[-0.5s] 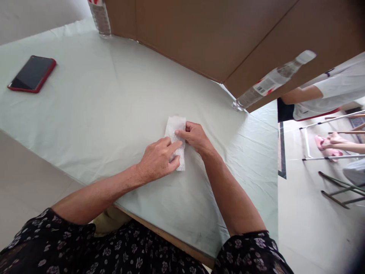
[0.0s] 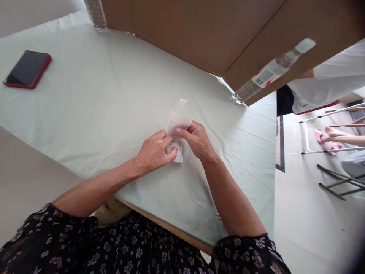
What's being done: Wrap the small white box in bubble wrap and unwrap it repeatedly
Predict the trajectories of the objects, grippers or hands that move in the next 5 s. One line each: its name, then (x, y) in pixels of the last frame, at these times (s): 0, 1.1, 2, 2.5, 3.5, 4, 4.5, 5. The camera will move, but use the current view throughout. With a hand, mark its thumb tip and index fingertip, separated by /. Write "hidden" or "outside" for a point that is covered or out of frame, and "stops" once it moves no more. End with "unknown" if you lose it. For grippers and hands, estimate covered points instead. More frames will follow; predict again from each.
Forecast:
small white box with pink print: (175, 152) (174, 159) (170, 144) (169, 142) (168, 146) (169, 145) stops
translucent bubble wrap: (179, 122) (173, 157) (172, 130) (171, 128) (171, 130) (171, 130) (172, 131) (172, 135)
left hand: (171, 148)/(171, 146) (165, 153)/(170, 149) (174, 141)/(172, 133) (172, 144)/(171, 122) (174, 143)/(171, 122) (173, 138)/(169, 121) (171, 142)/(170, 122) (172, 140)/(175, 134)
right hand: (175, 128)/(174, 129) (176, 164)/(170, 152) (176, 132)/(172, 127) (173, 140)/(170, 133) (178, 137)/(175, 125) (173, 139)/(175, 124) (179, 125)/(176, 121) (177, 127)/(177, 119)

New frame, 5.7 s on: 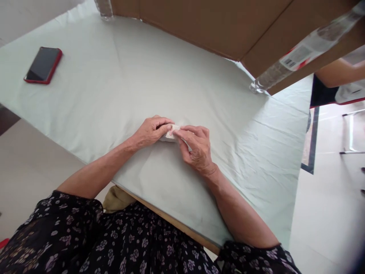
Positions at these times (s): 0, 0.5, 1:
right hand: (180, 137)/(173, 132) (173, 138)/(182, 110) (172, 141)/(180, 118)

